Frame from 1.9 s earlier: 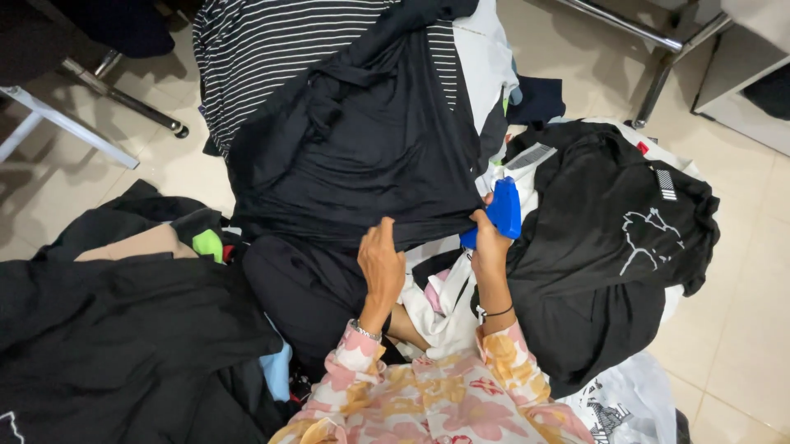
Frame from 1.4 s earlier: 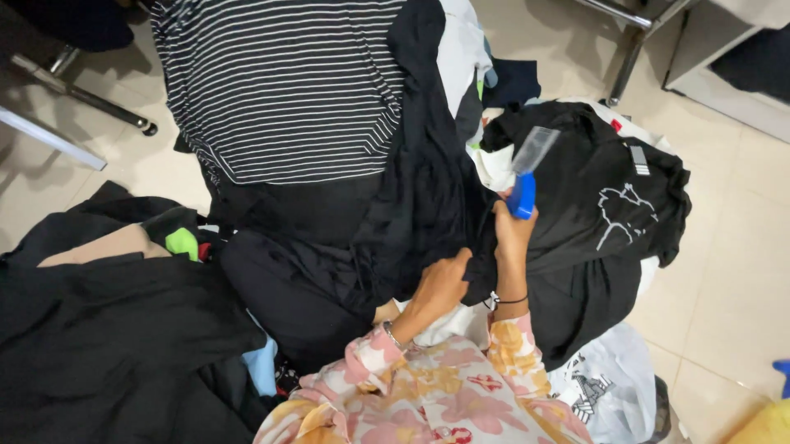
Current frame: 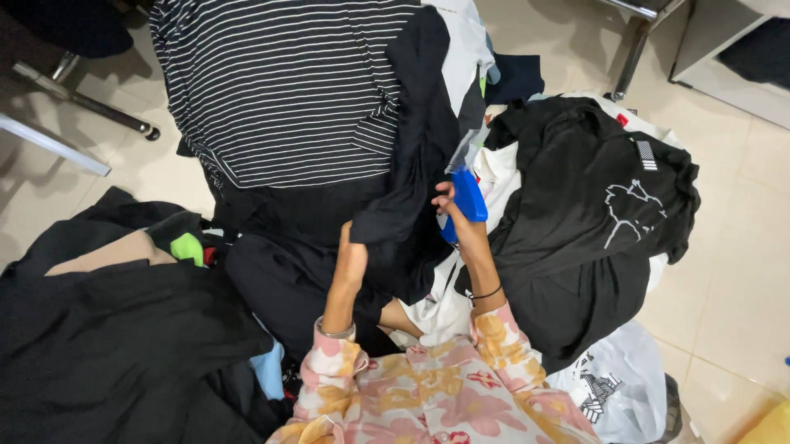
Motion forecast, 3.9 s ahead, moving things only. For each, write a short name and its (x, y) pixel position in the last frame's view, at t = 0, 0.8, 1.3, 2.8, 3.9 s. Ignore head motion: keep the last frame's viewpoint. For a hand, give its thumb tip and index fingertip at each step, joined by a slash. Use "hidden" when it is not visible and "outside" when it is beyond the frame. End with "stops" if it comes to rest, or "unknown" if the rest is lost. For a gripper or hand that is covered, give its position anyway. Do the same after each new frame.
plain black shirt: (411, 179) (376, 238) (373, 236) (380, 230) (356, 239)
blue tagging gun: (467, 197) (447, 197) (508, 199) (510, 175) (491, 205)
left hand: (363, 229)/(363, 216) (324, 234)/(319, 240) (298, 214)/(303, 221) (318, 217)/(314, 222) (235, 195)/(240, 197)
right hand: (441, 199)/(451, 201) (443, 203)/(450, 192) (484, 202)/(483, 194) (487, 188)/(488, 178) (487, 225)/(488, 207)

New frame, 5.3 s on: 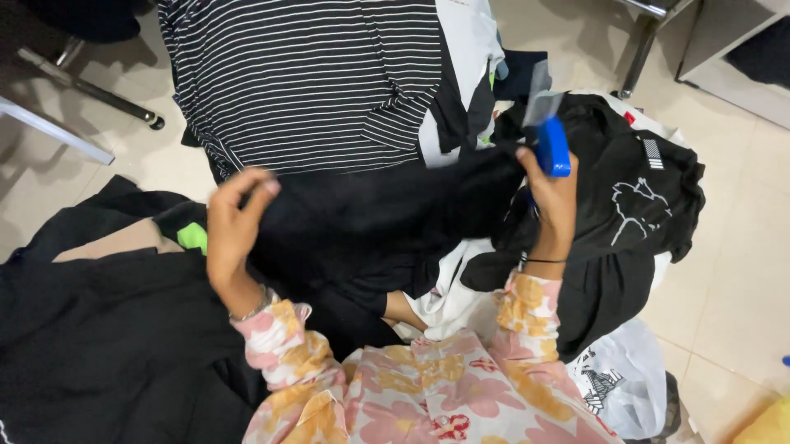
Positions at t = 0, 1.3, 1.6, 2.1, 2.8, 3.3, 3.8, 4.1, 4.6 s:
plain black shirt: (370, 228) (374, 219) (374, 208) (374, 210) (369, 181) stops
blue tagging gun: (553, 148) (442, 150) (455, 147) (465, 156) (544, 190) (604, 251) (660, 319) (673, 348) (611, 348)
left hand: (277, 184)/(277, 180) (344, 143)/(342, 131) (341, 131)/(337, 129) (336, 146)/(324, 125) (458, 212)/(460, 200) (572, 256)/(581, 255) (636, 310)/(650, 312) (658, 337)/(670, 338) (633, 336)/(648, 339)
right hand: (523, 150)/(531, 156) (428, 157)/(437, 148) (443, 147)/(455, 126) (445, 151)/(448, 139) (520, 194)/(532, 185) (582, 246)/(586, 245) (648, 303)/(643, 302) (669, 333)/(662, 334) (601, 336)/(605, 339)

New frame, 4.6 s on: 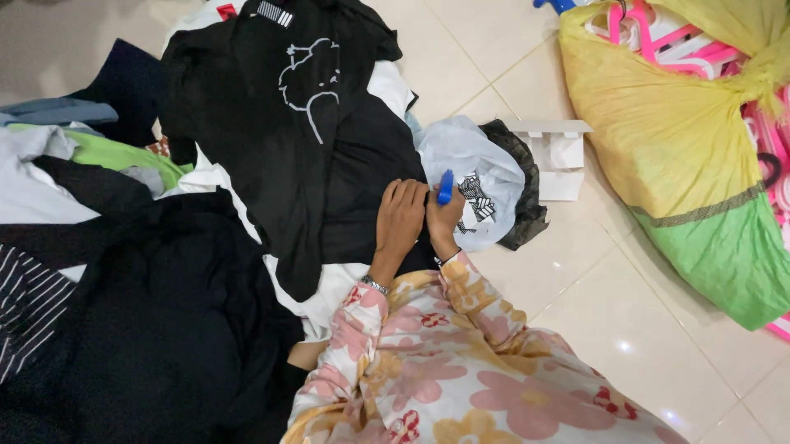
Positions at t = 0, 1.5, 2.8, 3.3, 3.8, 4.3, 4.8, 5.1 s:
blue tagging gun: (446, 187) (458, 165) (437, 169) (412, 183) (399, 188) (416, 178) (436, 173) (457, 158)
black and white striped tag: hidden hidden (372, 179) (376, 184) (378, 191) (385, 174) (392, 141) (394, 134)
left hand: (423, 195)/(430, 187) (421, 196)/(428, 187) (373, 182)/(361, 170) (374, 187)/(358, 169) (380, 190)/(364, 178) (385, 191)/(375, 163) (381, 190)/(369, 163) (395, 183)/(389, 156)
right hand: (432, 191)/(436, 188) (458, 183)/(467, 166) (392, 163)/(408, 160) (373, 184)/(397, 175) (368, 193)/(379, 180) (374, 179)/(395, 162) (411, 175)/(411, 176) (440, 157)/(439, 153)

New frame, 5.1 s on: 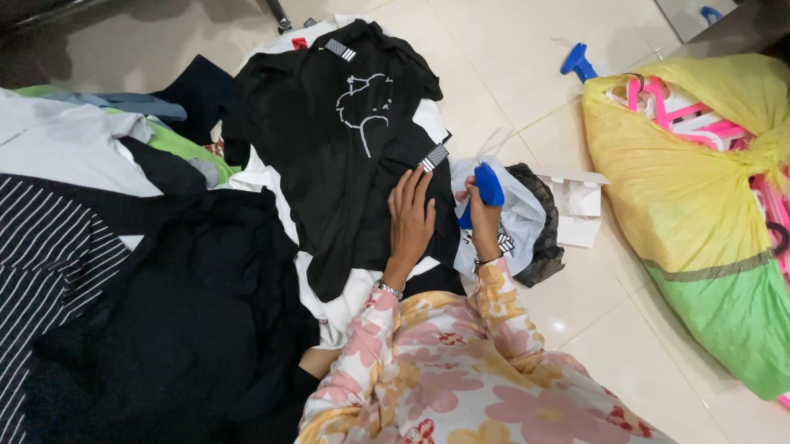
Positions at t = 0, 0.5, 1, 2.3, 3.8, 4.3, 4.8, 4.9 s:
blue tagging gun: (486, 186) (459, 178) (467, 134) (458, 175) (293, 250) (245, 288) (210, 303) (204, 305)
black and white striped tag: (433, 158) (446, 163) (457, 126) hidden (236, 266) (196, 310) (183, 335) (178, 339)
white plastic bag of tags: (504, 217) (502, 216) (504, 204) (497, 176) stops
left hand: (432, 196)/(432, 172) (434, 198)/(435, 179) (435, 199)/(435, 181) (444, 182)/(431, 156) (232, 271)/(210, 256) (197, 310)/(172, 300) (172, 335)/(151, 325) (166, 340)/(144, 331)
right hand: (471, 183)/(471, 180) (443, 180)/(458, 166) (452, 130)/(451, 132) (443, 165)/(449, 161) (260, 277)/(269, 271) (218, 318)/(220, 308) (177, 335)/(172, 301) (172, 341)/(176, 306)

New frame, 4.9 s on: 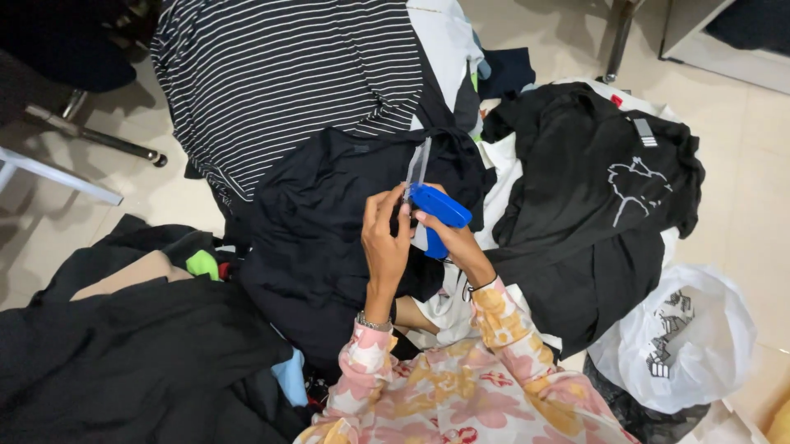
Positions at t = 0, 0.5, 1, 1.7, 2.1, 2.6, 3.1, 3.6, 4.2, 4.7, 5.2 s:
plain black shirt: (343, 228) (359, 229) (357, 231) (355, 245) (360, 259) (364, 262) (365, 262) (367, 259) stops
blue tagging gun: (438, 208) (432, 208) (424, 208) (401, 223) (394, 224) (394, 225) (396, 225) stops
black and white striped tag: (409, 212) (402, 213) (392, 215) (367, 234) (360, 234) (361, 234) (360, 233) (363, 227) hidden hidden (356, 217)
left hand: (407, 206)/(405, 188) (328, 158)/(310, 143) (313, 160)/(309, 165) (326, 185)/(325, 192) (349, 203)/(346, 199) (353, 208)/(351, 207) (354, 212)/(356, 208) (358, 215)/(363, 210) (371, 213)/(369, 209) (364, 212)/(360, 208) (349, 206)/(344, 203)
right hand: (408, 210)/(416, 192) (409, 207)/(414, 199) (401, 210)/(407, 188) (381, 231)/(378, 204) (375, 230)/(371, 202) (373, 230)/(373, 203) (373, 230)/(373, 205) (370, 228)/(373, 230) (368, 227)/(374, 242) (374, 224)/(382, 239) (373, 228)/(374, 247)

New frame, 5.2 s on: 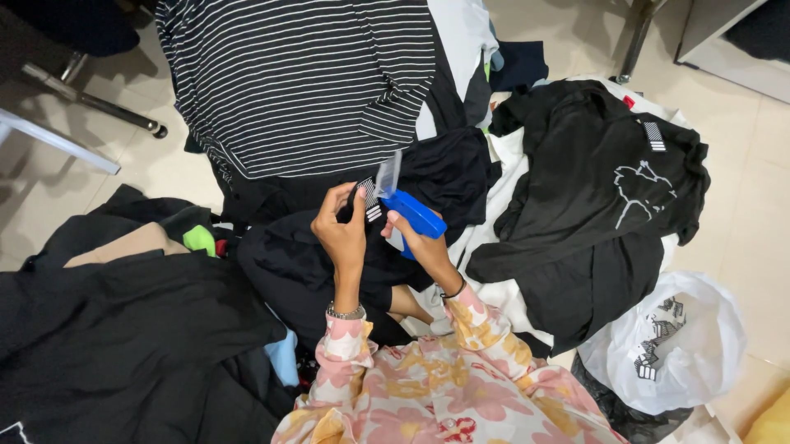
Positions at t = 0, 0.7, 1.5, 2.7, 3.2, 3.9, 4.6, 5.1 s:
plain black shirt: (377, 247) (374, 247) (383, 235) (384, 238) (381, 235) (380, 237) (382, 231) (385, 229)
blue tagging gun: (413, 216) (423, 224) (450, 182) (451, 179) (469, 182) (469, 173) (506, 177) (521, 172)
black and white striped tag: (369, 201) (364, 203) (355, 205) (339, 211) (337, 209) (341, 214) (362, 207) (374, 224)
left hand: (362, 189)/(357, 186) (353, 191)/(349, 187) (347, 198)/(341, 197) (337, 200)/(327, 199) (334, 194)/(322, 196) (338, 198)/(323, 203) (306, 212)/(315, 206) (300, 200)/(320, 202)
right hand: (386, 213)/(386, 233) (392, 220)/(390, 242) (435, 181)/(436, 170) (426, 191)/(442, 175) (449, 181)/(456, 175) (458, 180)/(459, 170) (503, 197)/(508, 180) (497, 177)/(499, 177)

